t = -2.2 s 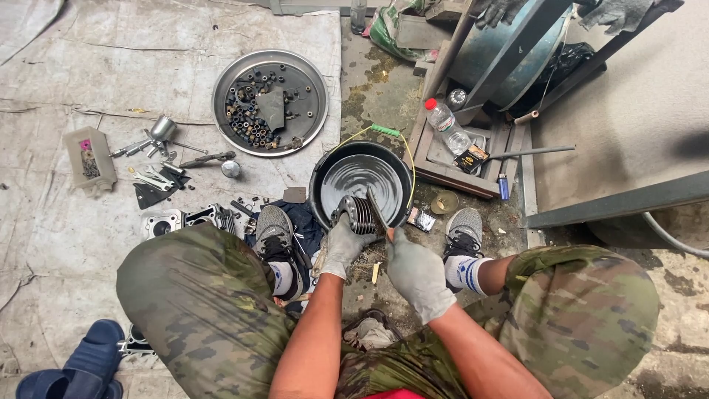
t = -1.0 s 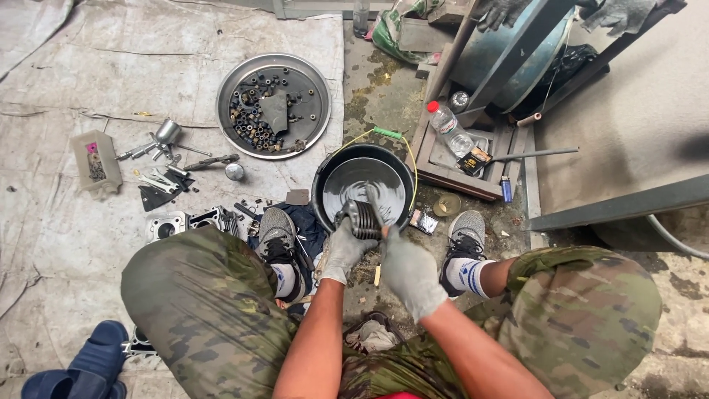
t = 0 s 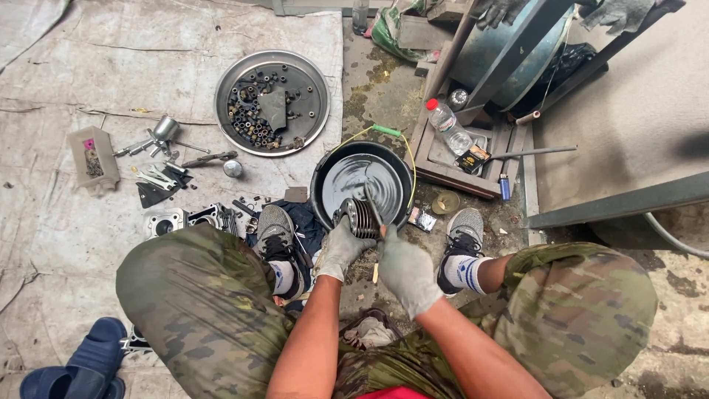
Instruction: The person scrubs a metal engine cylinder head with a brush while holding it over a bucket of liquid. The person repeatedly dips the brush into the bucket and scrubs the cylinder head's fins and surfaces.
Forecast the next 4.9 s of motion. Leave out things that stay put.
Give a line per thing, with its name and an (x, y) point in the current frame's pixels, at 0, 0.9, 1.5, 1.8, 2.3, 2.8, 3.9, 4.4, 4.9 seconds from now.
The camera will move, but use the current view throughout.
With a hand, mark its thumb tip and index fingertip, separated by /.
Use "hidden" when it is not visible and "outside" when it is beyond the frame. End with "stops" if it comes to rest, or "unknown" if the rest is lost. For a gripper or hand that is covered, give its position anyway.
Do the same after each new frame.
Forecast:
wire brush with orange handle: (374, 208) (371, 197) (368, 206) (368, 191) (367, 201) (366, 218) (365, 203) (370, 217) (376, 215)
right hand: (378, 251)/(384, 237) (377, 232)/(383, 218) (376, 248)/(382, 232) (374, 230)/(382, 214) (373, 243)/(379, 229) (379, 262)/(384, 242) (373, 246)/(379, 225) (376, 255)/(382, 243) (384, 251)/(390, 241)

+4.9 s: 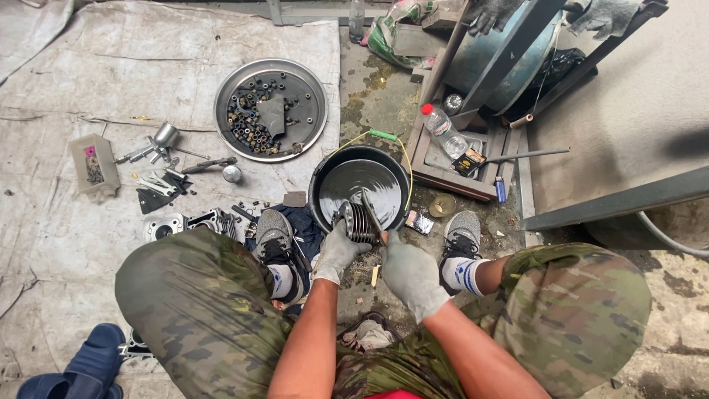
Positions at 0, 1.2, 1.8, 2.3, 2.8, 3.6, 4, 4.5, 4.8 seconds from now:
wire brush with orange handle: (373, 216) (401, 191) (381, 206) (378, 225) (377, 217) (378, 220) (378, 220) (373, 205) (372, 216)
left hand: (371, 247)/(353, 232) (379, 256)/(362, 245) (377, 249)/(359, 243) (383, 253)/(362, 240) stops
right hand: (381, 251)/(387, 241) (411, 219)/(413, 215) (384, 239)/(387, 231) (382, 258)/(386, 253) (381, 253)/(387, 246) (383, 258)/(389, 243) (384, 256)/(391, 247) (380, 248)/(387, 231) (380, 254)/(385, 242)

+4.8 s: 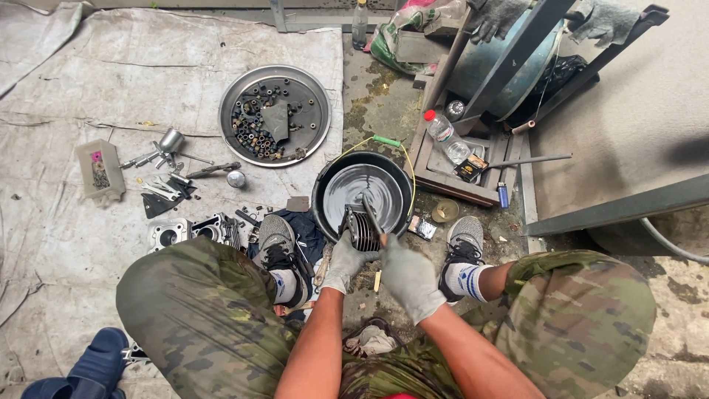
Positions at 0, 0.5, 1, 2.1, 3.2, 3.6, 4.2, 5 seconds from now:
wire brush with orange handle: (373, 219) (376, 203) (374, 205) (377, 204) (368, 227) (369, 224) (388, 211) (387, 222)
right hand: (381, 257)/(386, 246) (376, 237)/(382, 229) (374, 237)/(378, 228) (377, 230)/(384, 225) (381, 270)/(385, 251) (374, 261)/(381, 247) (395, 225)/(398, 228) (395, 250)/(398, 244)

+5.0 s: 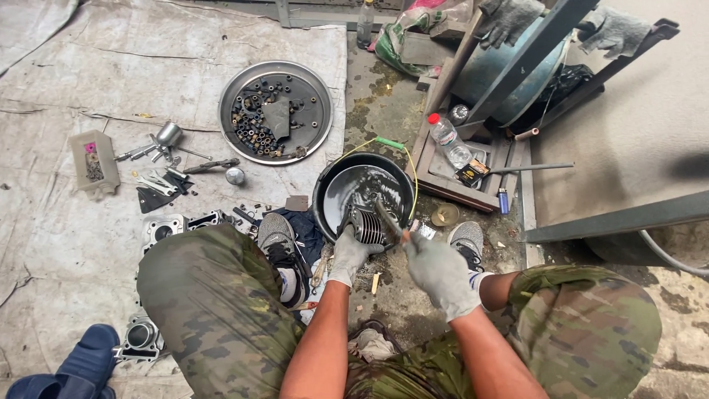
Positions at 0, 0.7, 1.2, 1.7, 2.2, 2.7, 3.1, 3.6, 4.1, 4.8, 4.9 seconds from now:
wire brush with orange handle: (391, 221) (386, 213) (380, 220) (377, 221) (383, 233) (376, 224) (373, 225) (381, 233) (385, 222) (393, 227) (394, 234)
right hand: (399, 248)/(401, 243) (391, 240)/(393, 235) (383, 248)/(388, 243) (381, 253)/(387, 244) (402, 263)/(405, 257) (384, 258)/(387, 250) (382, 261)/(386, 246) (391, 266)/(396, 257) (389, 256)/(394, 249) (399, 251)/(398, 245) (403, 258)/(403, 254)

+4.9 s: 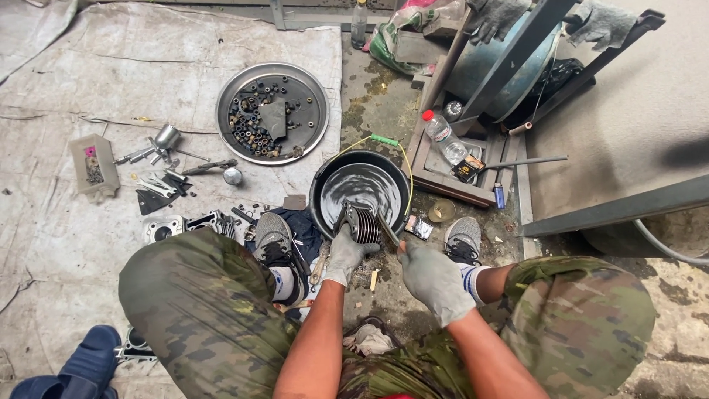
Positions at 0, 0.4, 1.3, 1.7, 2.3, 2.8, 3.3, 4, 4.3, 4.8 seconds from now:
right hand: (398, 253)/(399, 250) (400, 265)/(402, 261) (394, 255)/(403, 249) (392, 252)/(399, 245) (405, 249)/(408, 244) (413, 263)/(414, 258) (404, 261)/(407, 255) (397, 266)/(400, 259) (399, 268)/(404, 261) (395, 253)/(399, 248)

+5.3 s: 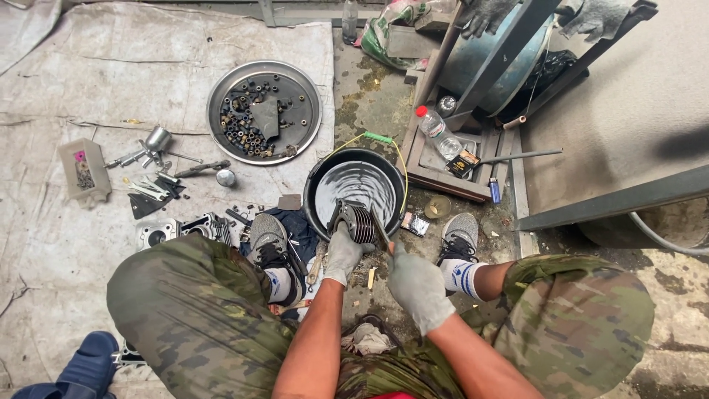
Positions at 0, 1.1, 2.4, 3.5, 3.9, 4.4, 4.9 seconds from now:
wire brush with orange handle: (381, 231) (381, 222) (390, 205) (379, 220) (383, 223) (385, 231) (387, 230)
right hand: (387, 258)/(393, 254) (383, 247)/(388, 245) (392, 216)/(396, 220) (381, 247)/(385, 241) (386, 251)/(388, 246) (389, 261)/(391, 255) (395, 260)/(398, 253)

